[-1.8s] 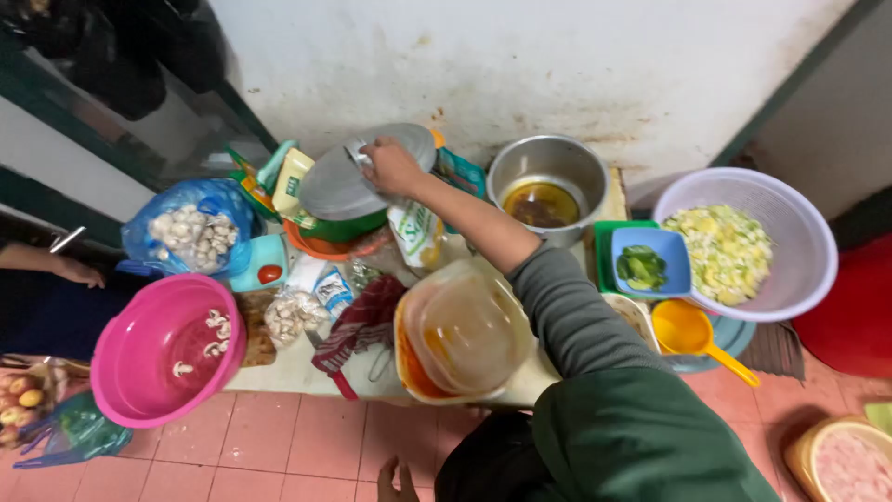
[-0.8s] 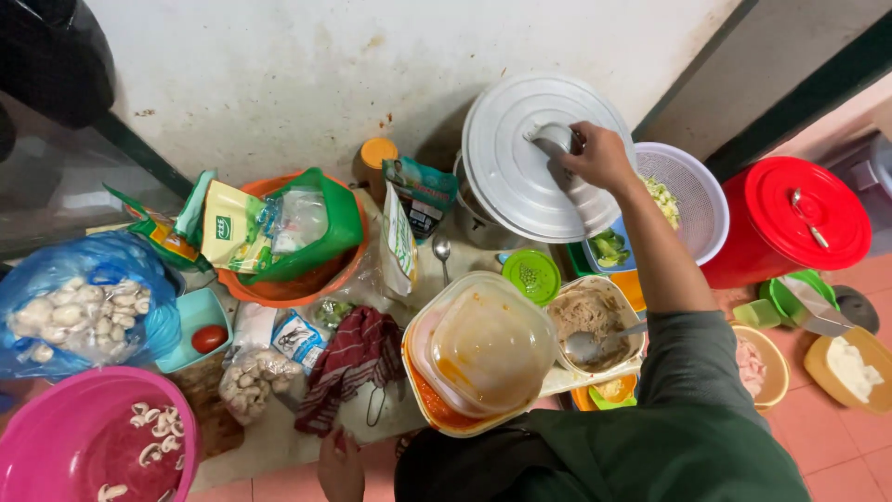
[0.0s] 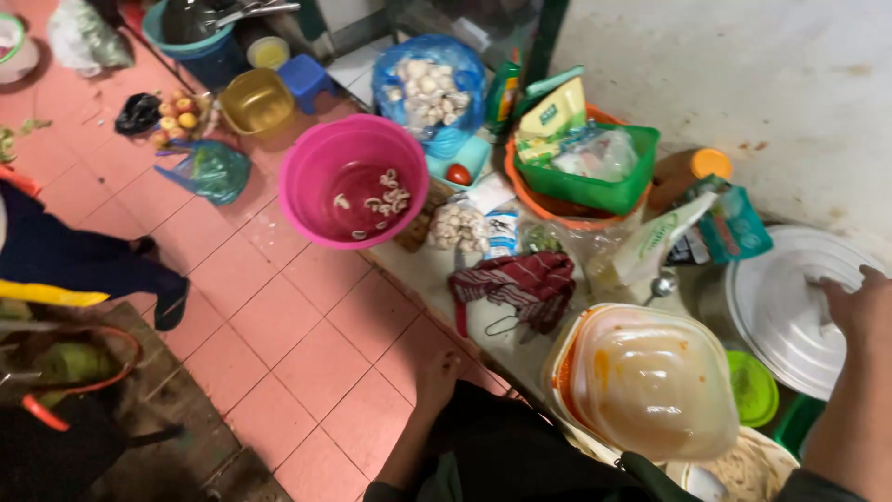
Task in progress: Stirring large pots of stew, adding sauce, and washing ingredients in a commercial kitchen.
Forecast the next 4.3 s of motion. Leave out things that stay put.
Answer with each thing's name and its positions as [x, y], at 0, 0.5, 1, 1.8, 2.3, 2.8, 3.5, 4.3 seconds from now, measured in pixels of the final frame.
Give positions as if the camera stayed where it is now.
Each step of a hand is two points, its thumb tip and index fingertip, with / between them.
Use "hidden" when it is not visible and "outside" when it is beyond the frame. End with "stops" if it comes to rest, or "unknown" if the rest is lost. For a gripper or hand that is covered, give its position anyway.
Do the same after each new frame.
round gray metal pot lid: [818, 310] [709, 282] [709, 282] hidden hidden hidden hidden hidden
Sania cooking oil pouch: [649, 248] [659, 235] [771, 225] outside outside outside outside hidden
left hand: [458, 359]/[454, 349] [414, 319]/[413, 312] [453, 315]/[457, 304] outside outside outside outside outside
right hand: [825, 281]/[864, 269] [693, 231]/[703, 247] [852, 286]/[865, 294] outside outside outside outside unknown

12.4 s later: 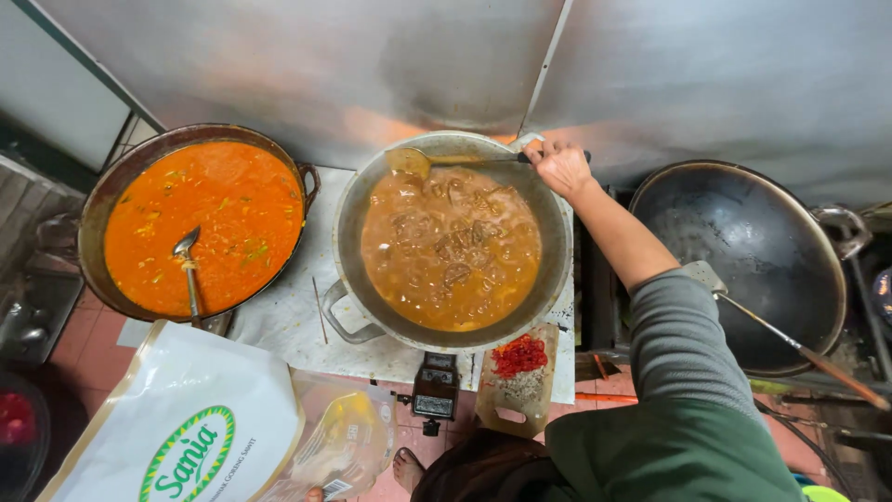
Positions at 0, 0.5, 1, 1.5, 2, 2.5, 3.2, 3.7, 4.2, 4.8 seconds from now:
Sania cooking oil pouch: hidden hidden hidden [233, 485] [191, 461] [153, 480] [180, 470] [206, 449] [219, 442] [208, 460]
metal spatula with black handle: [474, 160] [454, 188] [573, 194] [517, 302] [427, 292] [460, 293] [420, 288] [455, 250] [576, 255] [513, 268]
right hand: [534, 166]/[527, 152] [500, 175]/[484, 166] [584, 160]/[587, 154] [580, 278]/[567, 280] [464, 321]/[461, 309] [529, 319]/[515, 302] [478, 327]/[466, 308] [490, 295]/[495, 286] [605, 264]/[610, 262] [544, 291]/[546, 285]

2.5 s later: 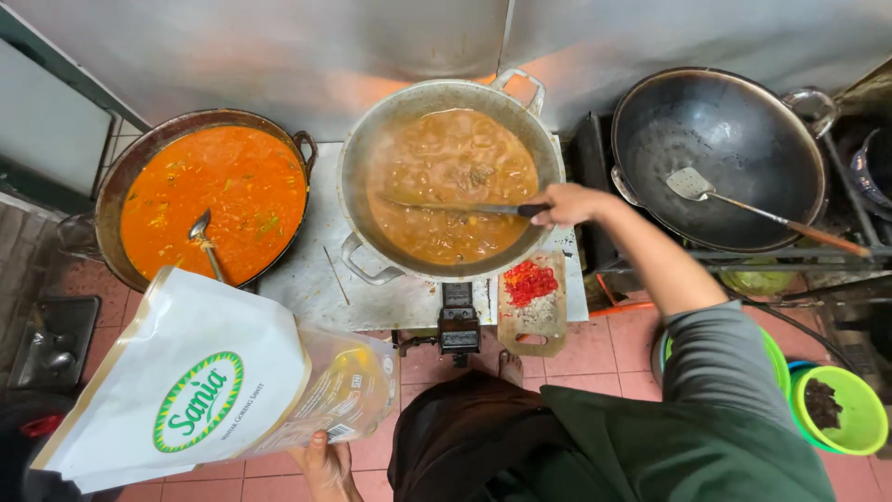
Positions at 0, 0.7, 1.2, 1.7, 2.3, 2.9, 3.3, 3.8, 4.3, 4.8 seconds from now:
Sania cooking oil pouch: [230, 390] [250, 384] [270, 360] [278, 357] [273, 371] [272, 369] [286, 343] [436, 268] [565, 227] [572, 227]
metal spatula with black handle: [467, 209] [428, 215] [454, 174] [565, 151] [510, 187] [512, 209] [518, 196] [534, 214] [534, 221] [533, 228]
slotted metal spatula with wooden handle: [760, 212] [760, 212] [760, 212] [760, 212] [760, 212] [760, 212] [760, 212] [760, 212] [750, 196] [727, 207]
left hand: [321, 432]/[290, 388] [337, 426]/[291, 393] [350, 408]/[301, 391] [355, 405]/[318, 365] [362, 414]/[319, 379] [353, 423]/[319, 383] [349, 411]/[325, 368] [468, 344]/[448, 300] [608, 304]/[573, 267] [606, 300]/[573, 264]
right hand: [534, 224]/[518, 214] [488, 242]/[474, 231] [494, 212]/[497, 205] [595, 156]/[600, 155] [543, 205]/[544, 200] [555, 241]/[547, 219] [578, 253]/[563, 228] [565, 268]/[573, 240] [791, 243]/[785, 221] [766, 247]/[756, 223]

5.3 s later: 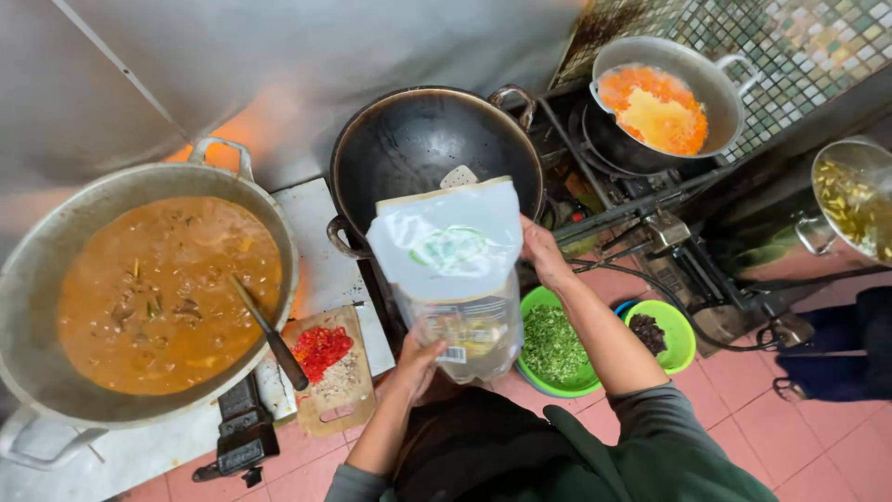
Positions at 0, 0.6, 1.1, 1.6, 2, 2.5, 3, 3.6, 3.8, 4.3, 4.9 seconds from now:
Sania cooking oil pouch: [453, 279] [533, 260] [532, 257] [529, 255] [529, 253] [515, 259] [489, 272] [487, 267] [490, 264] [562, 311] outside
left hand: [445, 339]/[437, 304] [519, 314]/[533, 294] [515, 309]/[530, 292] [514, 308]/[527, 294] [513, 303]/[521, 287] [486, 314]/[488, 291] [454, 319]/[479, 316] [451, 313]/[478, 311] [452, 309]/[471, 302] [501, 346]/[501, 320] [689, 478]/[692, 479]
right hand: [513, 232]/[501, 215] [537, 199]/[536, 190] [537, 194]/[536, 186] [535, 193]/[532, 185] [541, 189]/[538, 179] [555, 217]/[553, 202] [504, 246]/[507, 230] [501, 238]/[502, 224] [513, 245]/[516, 227] [640, 332]/[630, 317] outside

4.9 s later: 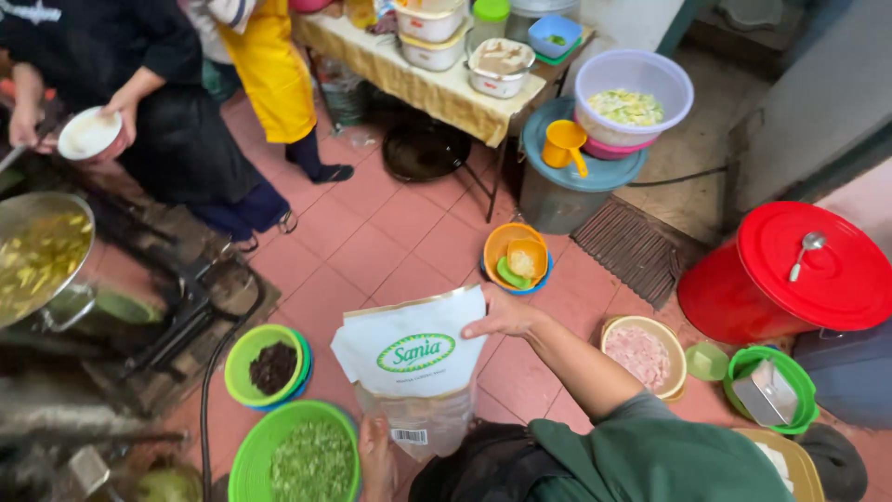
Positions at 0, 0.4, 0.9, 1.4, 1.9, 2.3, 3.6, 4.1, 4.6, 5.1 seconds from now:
Sania cooking oil pouch: [414, 370] [437, 215] [463, 59] outside outside outside stops
small clear plastic lid with orange smear: hidden outside outside outside outside outside [455, 6] [502, 23] [480, 18] [503, 59]
large clear plastic lid: hidden outside outside outside outside outside [448, 6] [495, 24] [464, 16] [439, 4]
left hand: [376, 418]/[377, 403] [371, 286]/[380, 289] [354, 149]/[363, 159] [380, 76]/[383, 81] [378, 48]/[380, 53] [372, 30]/[374, 26] [398, 0]/outside outside [425, 14]/[428, 17] outside
right hand: [462, 332]/[449, 317] [451, 215]/[448, 211] [479, 62]/[482, 57] outside outside outside [480, 12]/[479, 18] [524, 34]/[524, 41] [511, 26]/[507, 35] [529, 65]/[525, 76]

